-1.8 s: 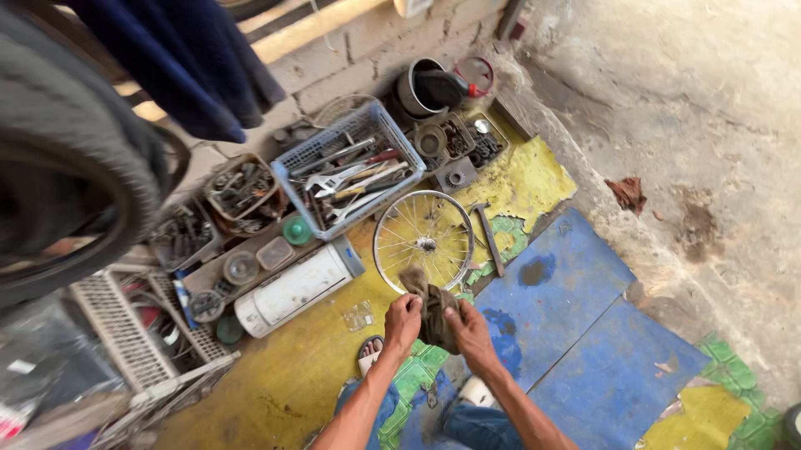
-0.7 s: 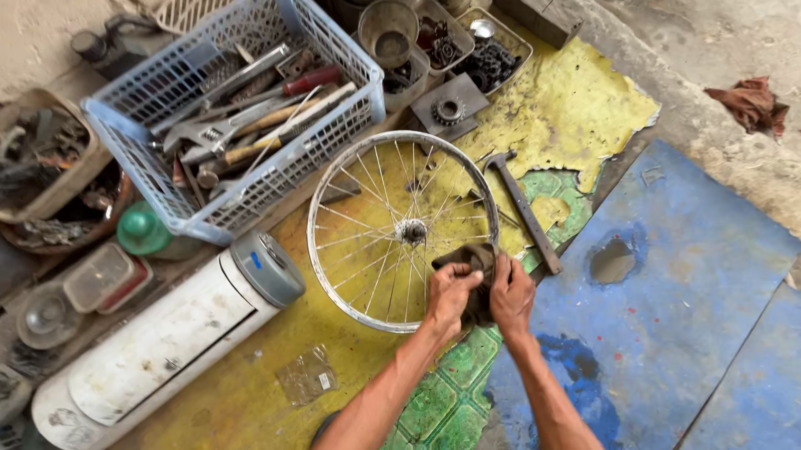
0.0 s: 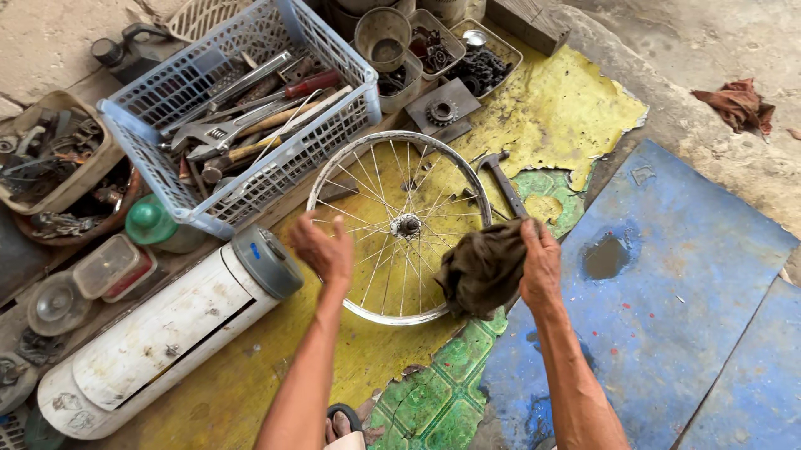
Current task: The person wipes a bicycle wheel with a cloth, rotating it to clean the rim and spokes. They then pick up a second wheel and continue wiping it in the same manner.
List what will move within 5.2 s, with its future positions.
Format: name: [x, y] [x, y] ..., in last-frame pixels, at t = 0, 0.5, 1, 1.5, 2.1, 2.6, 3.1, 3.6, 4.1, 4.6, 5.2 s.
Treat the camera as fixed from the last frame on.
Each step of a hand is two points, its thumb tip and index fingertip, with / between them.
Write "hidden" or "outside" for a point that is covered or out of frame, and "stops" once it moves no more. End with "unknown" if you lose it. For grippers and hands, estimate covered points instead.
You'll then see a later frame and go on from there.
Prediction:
silver spoked bicycle wheel: [402, 228] [402, 226] [413, 223] [412, 203] [418, 201] [431, 204] [429, 201] [428, 193] [428, 195] [419, 200] [415, 205]
dirty olive-brown cloth: [483, 267] [491, 263] [498, 264] [468, 264] [477, 255] [455, 267] [446, 262] [449, 240] [441, 261] [432, 263] [440, 261]
left hand: [338, 220]/[316, 217] [327, 209]/[317, 225] [356, 198]/[346, 208] [420, 193]/[396, 202] [437, 194]/[410, 195] [452, 202]/[427, 200] [453, 193]/[428, 194] [444, 177]/[421, 182] [444, 184]/[421, 188] [431, 180]/[412, 186] [418, 177]/[400, 188]
right hand: [525, 222]/[515, 221] [525, 230]/[506, 223] [524, 238]/[515, 220] [474, 238]/[474, 221] [438, 236]/[443, 228] [451, 219]/[456, 228] [454, 218]/[452, 226] [441, 240]/[438, 227] [447, 214]/[436, 227] [437, 220]/[433, 221] [469, 234]/[454, 235]

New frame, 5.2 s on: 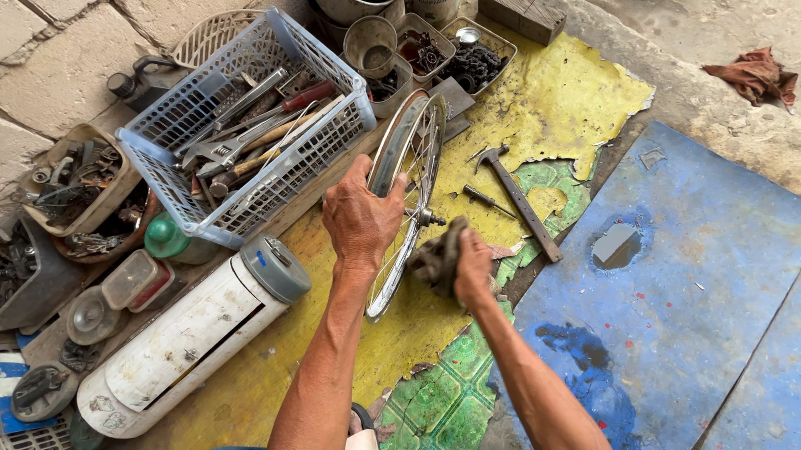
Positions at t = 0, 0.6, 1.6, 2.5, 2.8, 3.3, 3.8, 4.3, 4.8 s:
silver spoked bicycle wheel: [405, 205] [399, 204] [379, 199] [399, 195] [400, 200] [396, 205] [393, 205] [380, 202] [370, 200]
dirty olive-brown cloth: [439, 259] [451, 267] [447, 220] [443, 248] [449, 235] [444, 245] [447, 243] [451, 250] [425, 275]
left hand: [400, 177]/[383, 189] [390, 174]/[371, 189] [361, 167]/[341, 183] [396, 179]/[383, 189] [391, 169]/[378, 177] [382, 174]/[372, 181] [378, 172]/[367, 178] [358, 170]/[342, 184] [347, 167]/[331, 182]
right hand: [466, 231]/[452, 232] [416, 238]/[407, 237] [445, 209]/[436, 207] [433, 205]/[432, 210] [421, 225]/[424, 218] [430, 200]/[422, 211] [451, 223]/[440, 225] [419, 235]/[411, 230] [466, 240]/[465, 231]

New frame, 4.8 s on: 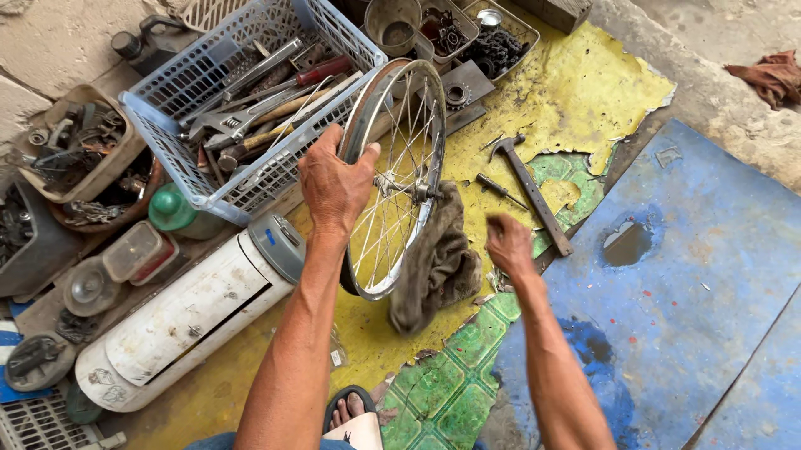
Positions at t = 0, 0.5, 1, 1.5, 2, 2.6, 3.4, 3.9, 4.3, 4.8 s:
silver spoked bicycle wheel: [393, 183] [392, 183] [400, 179] [385, 171] [376, 170] [384, 171] [389, 172] [400, 158] [403, 155] [413, 167]
dirty olive-brown cloth: [436, 262] [433, 262] [444, 241] [444, 238] [435, 245] [435, 238] [419, 243] [420, 227] [419, 230] [420, 236]
left hand: [372, 147]/[354, 161] [370, 143]/[353, 159] [386, 139]/[370, 154] [367, 128]/[348, 134] [349, 128]/[328, 142] [359, 130]/[346, 135] [368, 133]/[353, 137] [384, 143]/[367, 155] [397, 155]/[367, 167] [403, 165]/[373, 191]
right hand: [480, 229]/[478, 220] [469, 235]/[467, 241] [412, 220]/[412, 217] [405, 238]/[402, 237] [418, 222]/[416, 216] [398, 226]/[391, 212] [409, 211]/[405, 186] [398, 195]/[390, 183] [411, 202]/[403, 202] [399, 179]/[398, 178]

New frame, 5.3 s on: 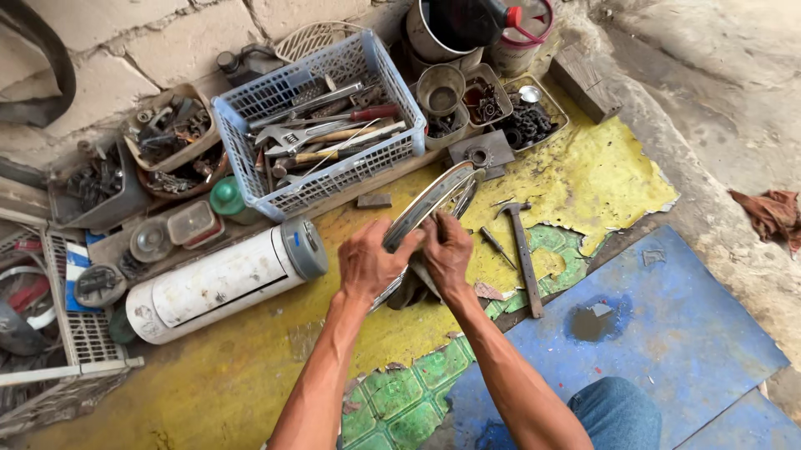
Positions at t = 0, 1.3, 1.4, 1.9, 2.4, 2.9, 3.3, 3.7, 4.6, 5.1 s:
silver spoked bicycle wheel: [419, 231] [407, 236] [411, 240] [407, 243] [407, 236] [407, 232] [405, 231] [409, 228] [413, 237] [412, 235]
dirty olive-brown cloth: [414, 278] [447, 286] [446, 288] [437, 281] [435, 282] [435, 272] stops
left hand: [419, 235]/[394, 242] [392, 226]/[375, 220] [393, 233]/[381, 232] [392, 241]/[381, 227] [389, 230]/[377, 223] [389, 228]/[377, 223] [391, 229]/[380, 225] [392, 233]/[380, 223] [393, 245]/[382, 236] [391, 240]/[382, 243]
right hand: [430, 226]/[431, 217] [513, 254]/[505, 250] [494, 234]/[497, 227] [448, 236]/[449, 226] [446, 241]/[433, 231] [459, 208]/[457, 211] [454, 202]/[456, 218] [447, 197]/[455, 208] [456, 218]/[454, 226] [467, 213]/[471, 205]

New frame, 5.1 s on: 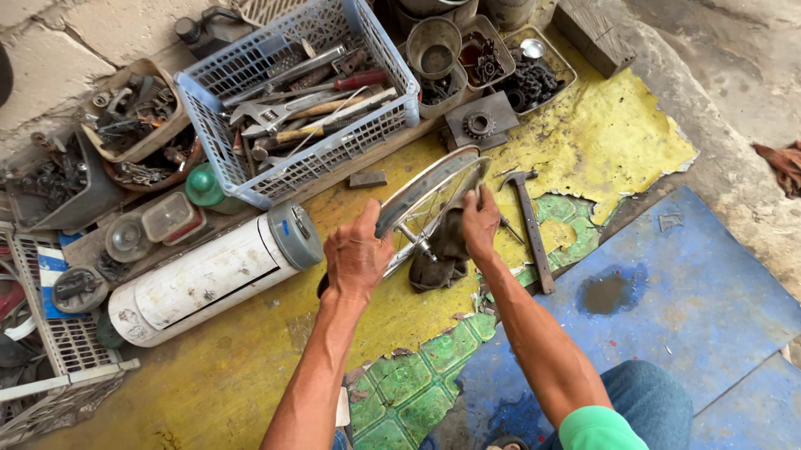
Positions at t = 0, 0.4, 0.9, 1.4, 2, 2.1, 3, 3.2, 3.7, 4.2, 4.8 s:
silver spoked bicycle wheel: [412, 217] [408, 216] [406, 214] [407, 217] [410, 220] [409, 221] [413, 229] stops
dirty olive-brown cloth: [443, 250] [432, 259] [434, 256] [434, 258] [436, 263] [436, 265] stops
left hand: [388, 224]/[378, 228] [381, 214]/[368, 211] [380, 214]/[367, 215] [381, 216]/[366, 216] [397, 231]/[382, 221] [395, 236]/[382, 224] [397, 243]/[386, 233] [402, 246]/[393, 229] [403, 246]/[396, 230] [403, 246]/[404, 228] [395, 245]/[390, 233]
right hand: [470, 187]/[473, 178] [441, 230]/[435, 215] [446, 237]/[439, 221] [447, 229]/[444, 215] [438, 249]/[409, 224] [444, 247]/[410, 228] [451, 248]/[453, 244] [447, 249]/[441, 244] [450, 255]/[454, 249] [447, 251]/[445, 240] [444, 257]/[456, 250]

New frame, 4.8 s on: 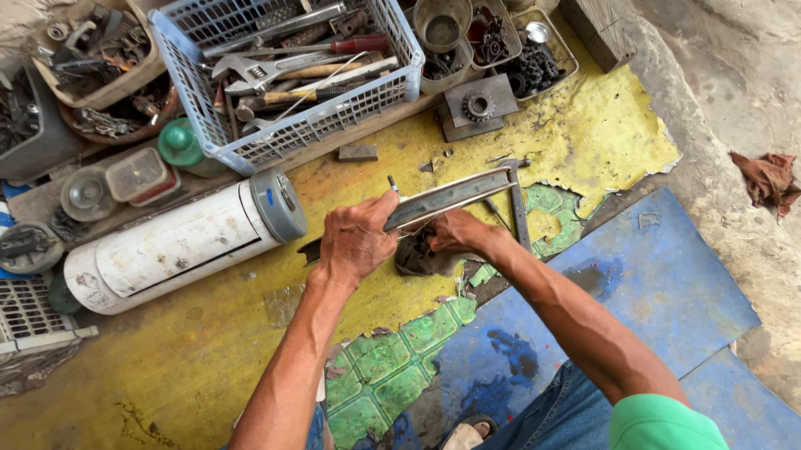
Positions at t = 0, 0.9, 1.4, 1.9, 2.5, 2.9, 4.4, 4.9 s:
silver spoked bicycle wheel: [416, 212] [406, 202] [412, 201] [410, 206] [405, 200] [397, 203] [372, 200] [384, 207]
dirty olive-brown cloth: [425, 254] [427, 252] [432, 249] [437, 239] [423, 255] [429, 249] [425, 250] [430, 245]
left hand: [391, 225]/[388, 211] [374, 201]/[369, 198] [393, 208]/[381, 207] [386, 214]/[380, 211] [379, 204]/[371, 209] [371, 201]/[356, 195] [335, 193]/[329, 200] [349, 201]/[333, 201]
right hand: [434, 239]/[447, 234] [425, 227]/[400, 204] [422, 270]/[420, 238] [394, 238]/[400, 216] [394, 276]/[393, 246] [381, 275]/[384, 247] [380, 285]/[356, 258] [421, 255]/[423, 256]

